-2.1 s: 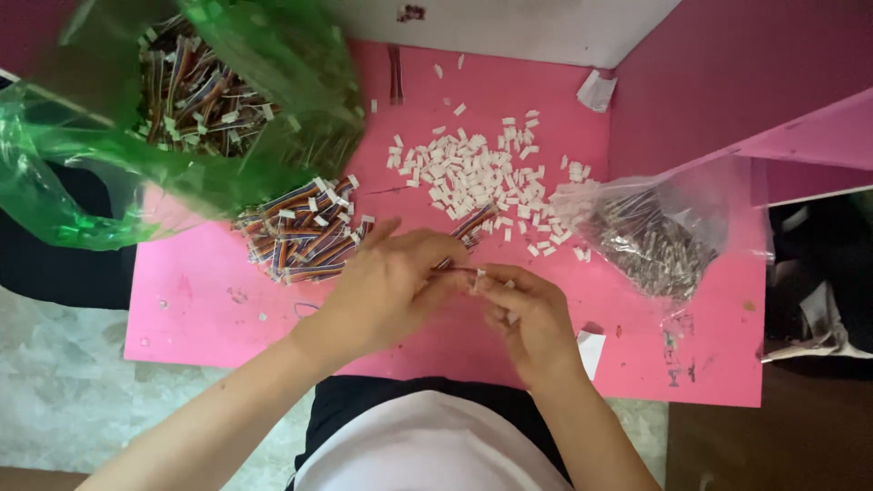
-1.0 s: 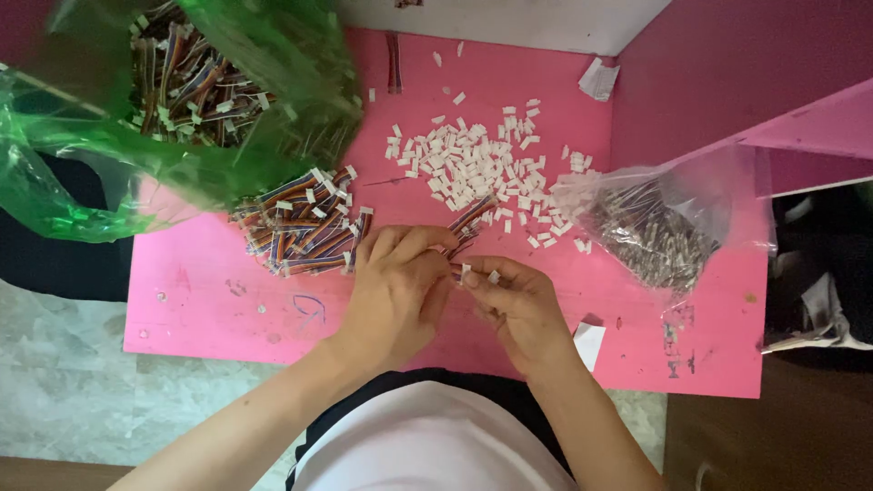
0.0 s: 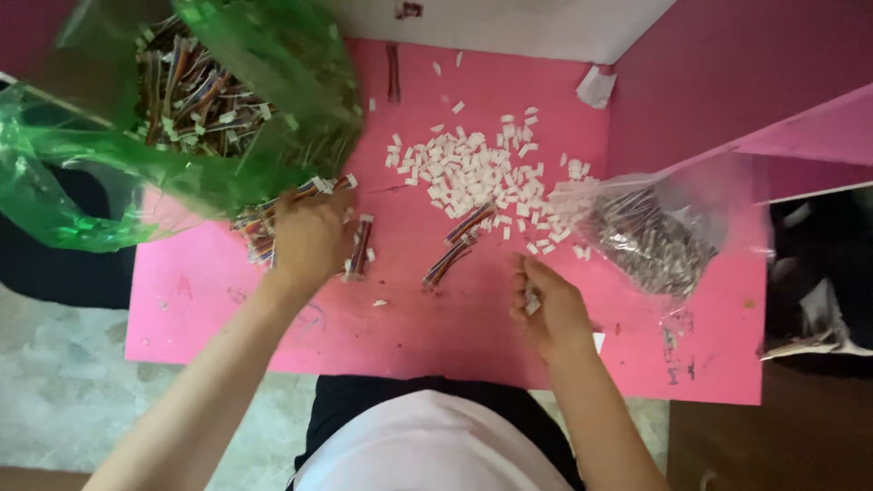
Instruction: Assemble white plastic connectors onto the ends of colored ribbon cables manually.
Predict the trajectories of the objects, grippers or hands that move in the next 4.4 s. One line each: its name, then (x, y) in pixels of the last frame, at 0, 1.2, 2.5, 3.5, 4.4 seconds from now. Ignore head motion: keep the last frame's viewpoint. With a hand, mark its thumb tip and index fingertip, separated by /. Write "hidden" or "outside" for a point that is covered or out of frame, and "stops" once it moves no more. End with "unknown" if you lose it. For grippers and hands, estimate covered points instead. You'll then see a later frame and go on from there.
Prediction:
colored ribbon cable: (469, 224) (473, 250) (470, 301) (423, 311) (453, 291)
left hand: (357, 223)/(355, 222) (468, 252)/(474, 203) (471, 305)/(484, 311) (459, 307)/(460, 320) (454, 306)/(457, 300)
right hand: (532, 263)/(514, 262) (479, 292)/(473, 297) (504, 299)/(485, 282) (504, 305)/(485, 291) (475, 306)/(472, 291)

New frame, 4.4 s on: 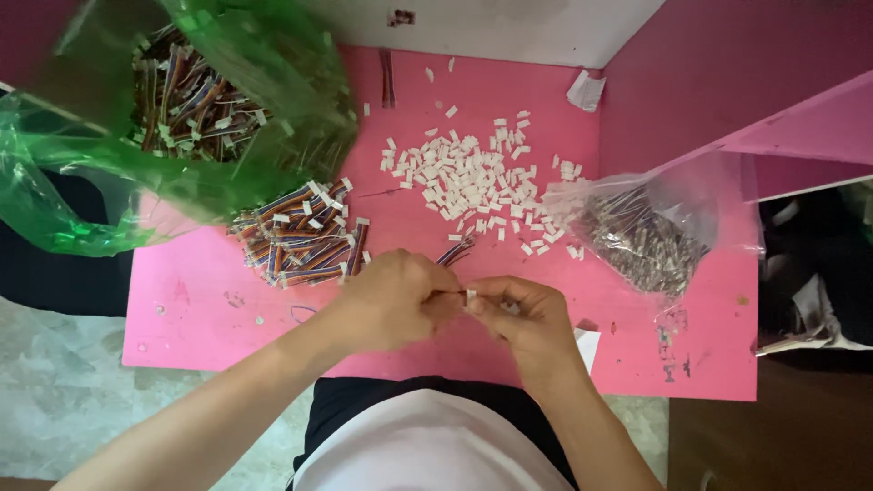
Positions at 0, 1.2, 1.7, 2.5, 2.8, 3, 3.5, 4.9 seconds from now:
colored ribbon cable: (447, 293) (455, 255) (453, 312) (445, 338) (442, 343) (439, 327) (433, 318) (438, 334)
white plastic connector: (471, 296) hidden hidden hidden hidden hidden (475, 276) (476, 333)
left hand: (449, 308)/(452, 302) (461, 280)/(470, 278) (465, 281)/(482, 289) (468, 314)/(479, 322) (470, 315)/(479, 327) (473, 298)/(485, 311) (461, 291)/(475, 300) (459, 343)/(465, 356)
right hand: (470, 307)/(467, 293) (473, 294)/(467, 308) (505, 277)/(481, 275) (478, 295)/(470, 287) (480, 290)/(467, 285) (493, 273)/(480, 280) (507, 282)/(468, 262) (485, 335)/(467, 320)

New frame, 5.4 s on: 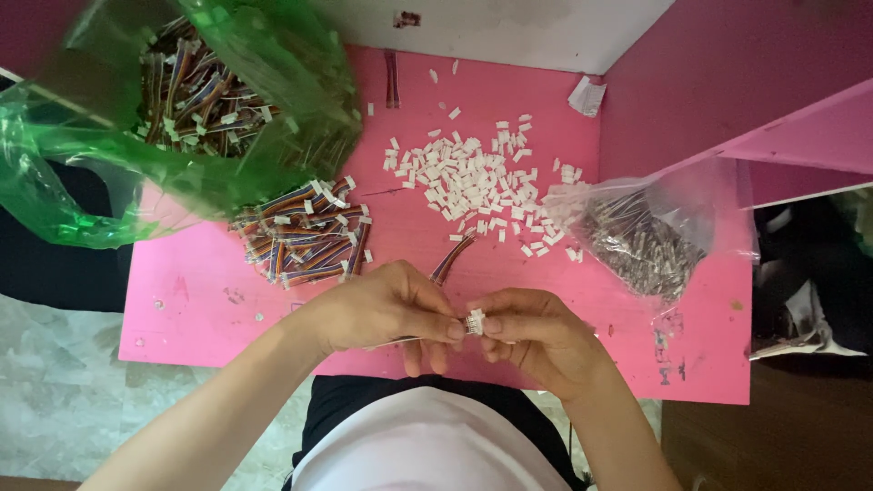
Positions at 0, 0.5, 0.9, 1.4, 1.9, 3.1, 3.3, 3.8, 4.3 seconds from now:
colored ribbon cable: (416, 337) (413, 333) (413, 330) (414, 334) (414, 337) (440, 309) (458, 304) (451, 307) (460, 295)
white plastic connector: (475, 322) (472, 318) (470, 322) (472, 323) (471, 325) (477, 298) stops
left hand: (456, 334)/(454, 348) (456, 327)/(456, 340) (452, 327)/(452, 340) (453, 331)/(453, 342) (454, 333)/(447, 344) (448, 296)/(452, 316) (451, 306)/(454, 317) (452, 295)/(457, 307) (446, 295)/(452, 278)
right hand: (498, 324)/(480, 310) (495, 322)/(479, 307) (492, 324)/(475, 310) (493, 326)/(476, 313) (490, 327)/(475, 313) (486, 306)/(480, 295) (480, 310)/(475, 297) (490, 305)/(479, 292) (492, 298)/(482, 289)

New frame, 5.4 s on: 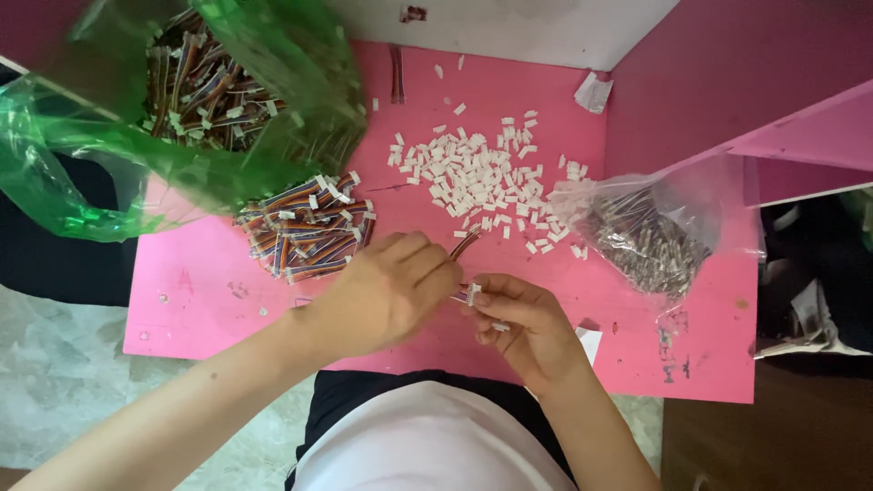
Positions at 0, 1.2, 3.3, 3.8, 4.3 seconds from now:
colored ribbon cable: (457, 295) (438, 290) hidden hidden hidden
colored ribbon cable: (464, 244) (464, 244) (426, 295) (460, 280) (454, 283)
left hand: (441, 301)/(450, 279) (445, 308)/(442, 310) (417, 293)/(419, 283) (461, 302)/(469, 303) (470, 288)/(489, 283)
right hand: (489, 299)/(476, 286) (469, 303)/(462, 294) (648, 351)/(626, 341) (494, 316)/(486, 318) (481, 324)/(477, 331)

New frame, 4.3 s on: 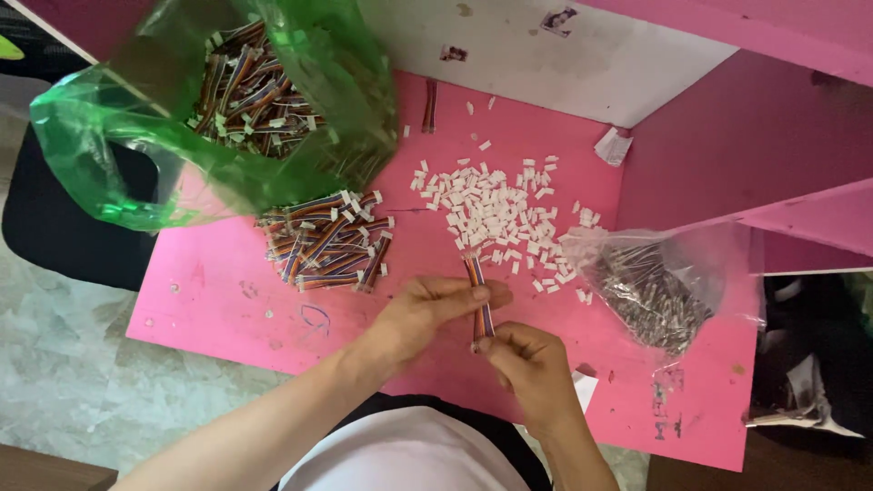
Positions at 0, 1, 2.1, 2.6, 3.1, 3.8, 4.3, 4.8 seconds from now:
colored ribbon cable: (479, 296) (468, 366) (449, 363) (440, 350) (438, 345) (473, 339) (471, 337) (461, 330)
white plastic connector: hidden hidden (498, 346) (498, 341) (497, 342) (495, 341) (487, 340) (485, 331)
left hand: (484, 306)/(502, 305) (502, 331)/(514, 347) (482, 350)/(489, 366) (478, 342)/(477, 359) (479, 340)/(472, 357) (478, 345)/(483, 349) (474, 349)/(478, 351) (463, 342)/(473, 336)
right hand: (487, 343)/(482, 350) (516, 307)/(502, 311) (509, 338)/(491, 333) (520, 348)/(501, 324) (519, 345)/(505, 326) (509, 347)/(497, 330) (504, 346)/(493, 330) (489, 340)/(483, 324)

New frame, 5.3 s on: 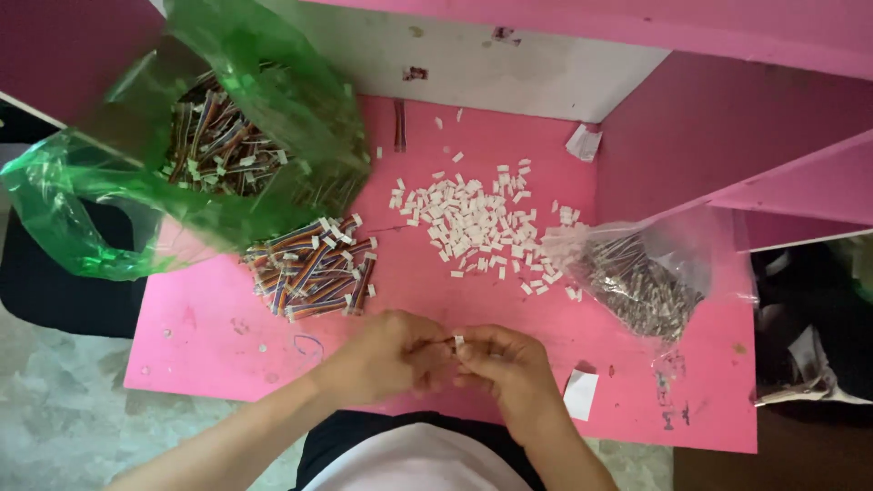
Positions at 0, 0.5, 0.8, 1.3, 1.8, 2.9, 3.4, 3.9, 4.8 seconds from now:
green plastic bag of cables: (211, 153) (211, 153) (211, 153) (211, 153) (211, 153) (211, 153) (211, 153) (211, 153) (193, 179)
bunch of ribbon cables with connectors: (310, 267) (310, 267) (310, 267) (310, 267) (310, 267) (252, 286) (76, 190) (100, 81) hidden
colored ribbon cable: (436, 344) (428, 341) (421, 342) (401, 334) hidden hidden hidden hidden hidden
white plastic connector: (458, 341) (448, 336) (443, 338) (423, 334) hidden hidden hidden hidden hidden
small bundle of ribbon cables: hidden hidden hidden hidden hidden (253, 383) (253, 383) (269, 385) (85, 89)
left hand: (439, 355)/(441, 361) (431, 351)/(428, 349) (428, 352)/(424, 358) (399, 335)/(401, 326) (333, 323)/(317, 228) (315, 289)/(307, 274) (152, 175)/(178, 173) (139, 75)/(161, 60) (195, 278)/(220, 273)
right hand: (466, 346)/(458, 333) (458, 342)/(450, 329) (458, 346)/(447, 331) (444, 336)/(436, 322) (521, 249)/(523, 243) (364, 288)/(365, 280) (351, 288)/(368, 277) (317, 378)/(318, 356) (170, 146)/(202, 147)

